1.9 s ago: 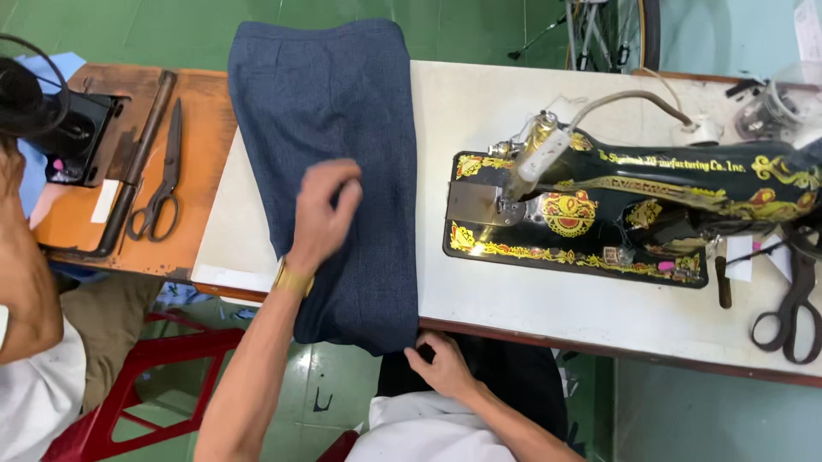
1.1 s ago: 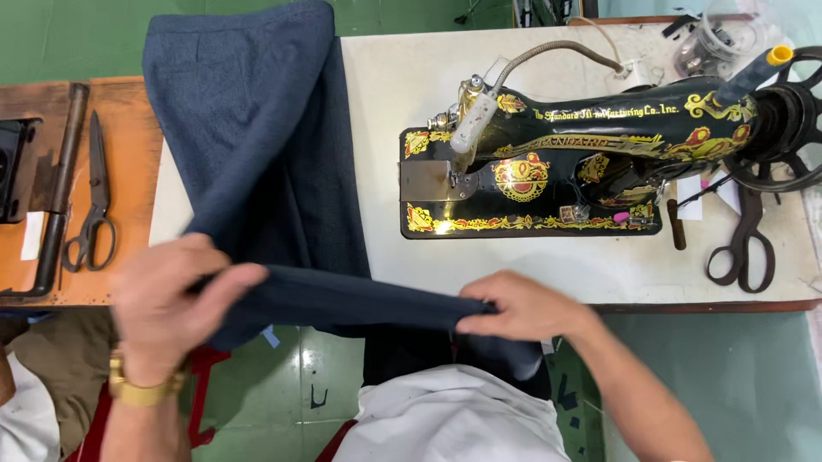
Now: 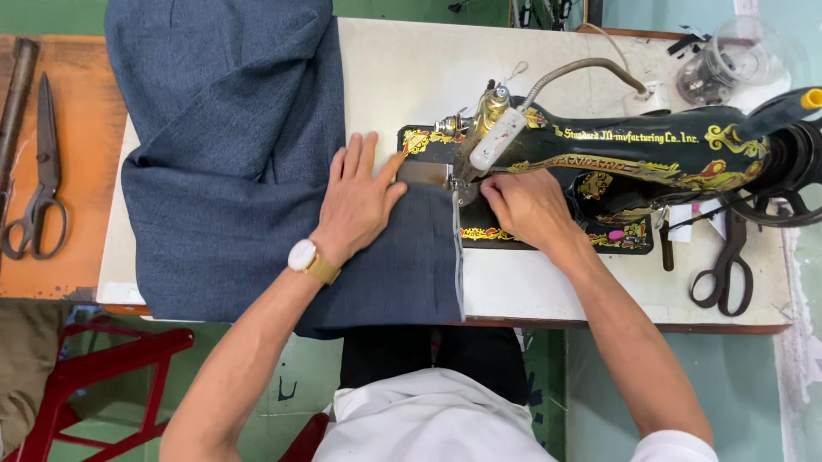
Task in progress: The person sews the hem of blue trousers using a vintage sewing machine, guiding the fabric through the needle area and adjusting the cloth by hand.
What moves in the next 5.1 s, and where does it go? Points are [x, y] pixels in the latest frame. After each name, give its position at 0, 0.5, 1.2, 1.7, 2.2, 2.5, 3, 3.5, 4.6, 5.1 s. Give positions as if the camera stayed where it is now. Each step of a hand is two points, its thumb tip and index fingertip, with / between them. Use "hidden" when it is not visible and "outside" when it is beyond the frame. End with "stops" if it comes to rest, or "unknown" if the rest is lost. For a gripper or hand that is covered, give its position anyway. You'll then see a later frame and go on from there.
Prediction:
blue trousers: [238, 186] [232, 173] [244, 156] [250, 159] [275, 162] [264, 164] [254, 161] stops
left hand: [405, 185]/[401, 155] [390, 167]/[377, 133] [410, 163]/[392, 162] [402, 161]/[392, 155] [455, 277]/[444, 257] [410, 229]/[399, 223] [413, 225]/[421, 222] [441, 247]/[442, 232] [401, 271]/[386, 253] [434, 253]/[425, 239]
right hand: [485, 190]/[493, 192] [463, 219]/[463, 219] [454, 226]/[449, 218] [439, 237]/[446, 203] [441, 247]/[449, 202] [443, 243]/[451, 204] [442, 231]/[439, 216] [448, 237]/[453, 227] [449, 244]/[462, 232] [450, 242]/[462, 234]

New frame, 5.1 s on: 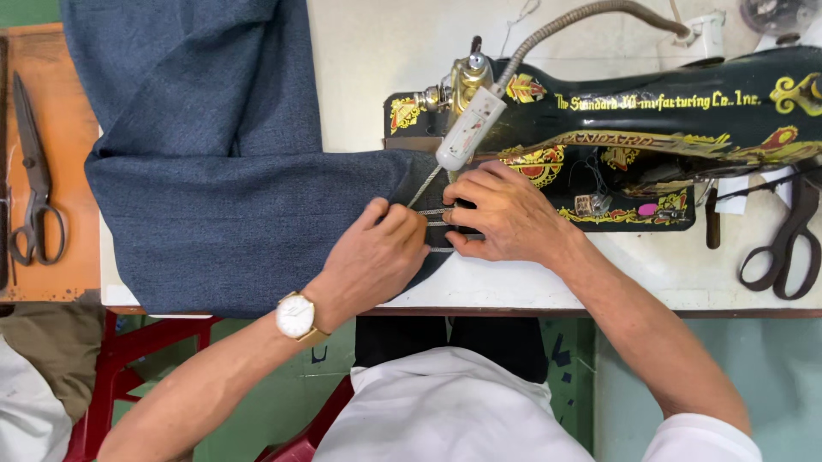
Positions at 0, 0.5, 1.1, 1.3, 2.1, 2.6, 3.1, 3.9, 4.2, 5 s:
blue trousers: [216, 157] [216, 158] [208, 166] [212, 169] [216, 166] [213, 164] [215, 167] [213, 166] [210, 162] [222, 123]
left hand: [428, 245]/[418, 228] [409, 242]/[415, 219] [416, 248]/[423, 215] [415, 249]/[424, 216] [414, 261]/[419, 221] [405, 276]/[401, 247] [401, 271]/[400, 244] [418, 225]/[418, 219] [426, 231]/[417, 225] [465, 192]/[445, 117]
right hand: [447, 231]/[460, 220] [456, 230]/[449, 217] [447, 220]/[444, 217] [449, 221]/[440, 217] [436, 234]/[422, 213] [433, 239]/[420, 218] [423, 250]/[418, 227] [431, 258]/[429, 234] [429, 257]/[430, 234] [480, 185]/[463, 184]

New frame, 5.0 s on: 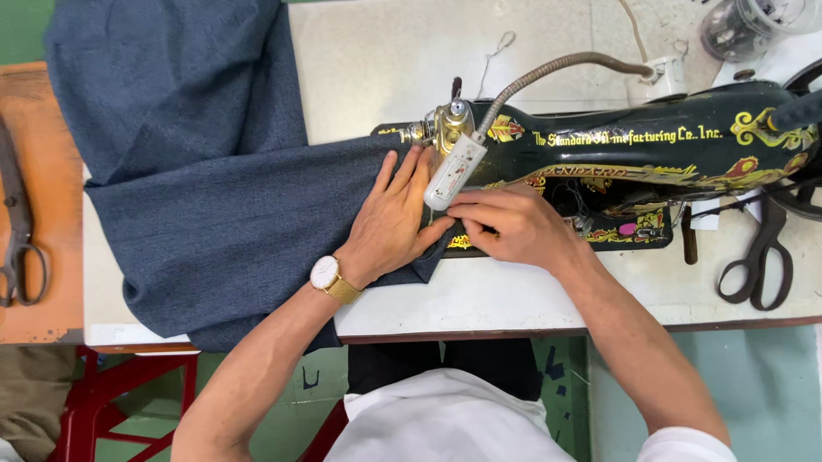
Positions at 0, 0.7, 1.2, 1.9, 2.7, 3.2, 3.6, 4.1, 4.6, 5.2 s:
blue trousers: [212, 164] [209, 157] [210, 158] [227, 158] [217, 165] [213, 166] [213, 163] stops
left hand: [453, 219]/[431, 150] [401, 217]/[419, 206] [413, 209]/[414, 206] [410, 238]/[405, 243] [409, 224]/[414, 208] [422, 203]/[412, 158] [434, 222]/[408, 164] [436, 223]/[403, 164] stops
right hand: [467, 215]/[451, 214] [463, 233]/[482, 242] [454, 228]/[476, 238] [452, 235]/[451, 230] [449, 238]/[444, 232] [449, 237]/[443, 230] [453, 238]/[449, 234] [454, 239]/[449, 235] [475, 210]/[458, 201] [471, 214]/[455, 213]

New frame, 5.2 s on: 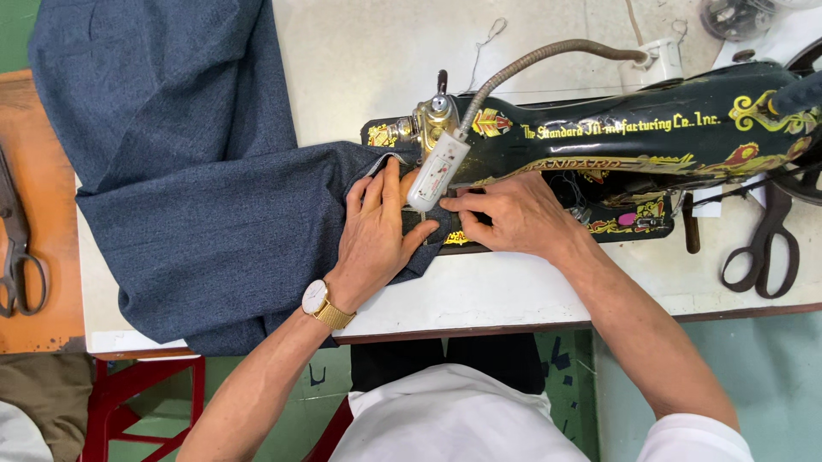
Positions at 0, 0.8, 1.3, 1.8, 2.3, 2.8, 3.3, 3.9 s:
left hand: [435, 224]/[394, 160] [445, 214]/[406, 140] [436, 213]/[404, 141] [432, 214]/[402, 138] [430, 212]/[402, 139] [431, 208]/[403, 138] [431, 208]/[405, 138] [439, 207]/[414, 146]
right hand: [465, 211]/[449, 210] [462, 191]/[454, 173] [457, 196]/[458, 191] [465, 205]/[462, 203] [464, 203]/[458, 204] [463, 203]/[461, 204] [456, 212]/[445, 213] [514, 53]/[460, 52]

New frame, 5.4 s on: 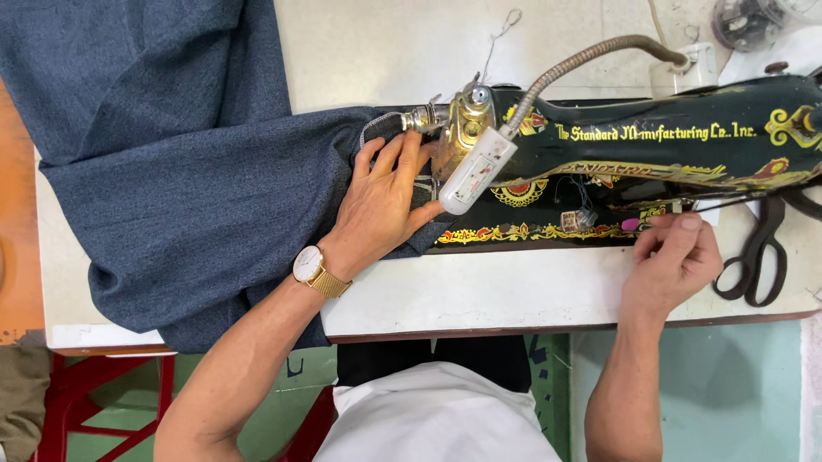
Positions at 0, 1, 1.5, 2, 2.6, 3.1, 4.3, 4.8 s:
blue trousers: [173, 139] [170, 138] [168, 142] [180, 156] [194, 163] [206, 148] [190, 134] [182, 136]
left hand: [448, 206]/[419, 131] [444, 204]/[422, 135] [441, 202]/[417, 122] [410, 249]/[408, 221] [452, 268]/[428, 273] [446, 250]/[432, 210] [429, 233]/[425, 208] [428, 237]/[429, 215]
right hand: [693, 217]/[655, 242] [682, 233]/[647, 259] [463, 212]/[456, 208] [453, 227]/[451, 226] [453, 255]/[450, 251] [447, 257]/[452, 252] [443, 256]/[457, 252] [459, 264]/[464, 250]

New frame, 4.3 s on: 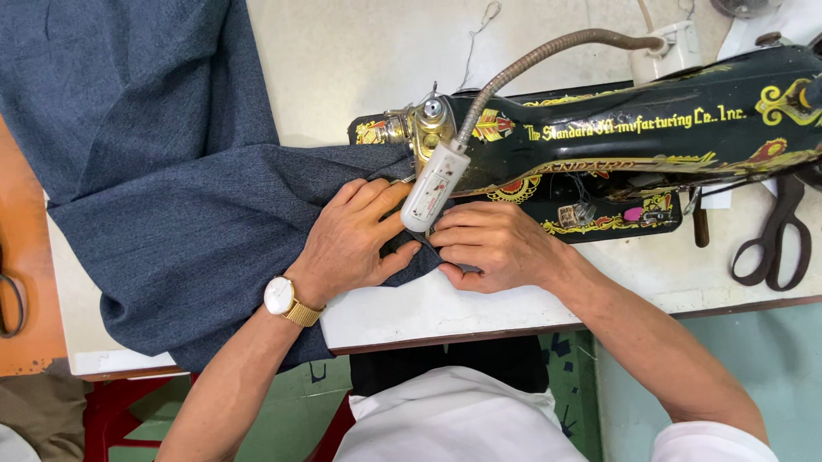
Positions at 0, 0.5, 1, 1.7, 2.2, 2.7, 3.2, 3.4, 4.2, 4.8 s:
blue trousers: [173, 164] [166, 167] [160, 170] [162, 167] [168, 159] [170, 162] [165, 167] [165, 178] [182, 198] [172, 197]
left hand: [421, 239]/[416, 214] [420, 243]/[420, 221] [420, 243]/[428, 216] [418, 241]/[421, 217] [417, 235]/[419, 216] [417, 231]/[417, 215] [418, 232]/[413, 219] [414, 238]/[408, 222] [449, 288]/[417, 264] [415, 243]/[378, 239]
right hand: [436, 262]/[450, 256] [451, 270]/[457, 254] outside/[810, 261] [451, 261]/[448, 245] [446, 255]/[447, 249] [448, 254]/[443, 247] [446, 252]/[446, 246] [448, 253]/[449, 247] [441, 277]/[442, 267] [438, 279]/[446, 270]

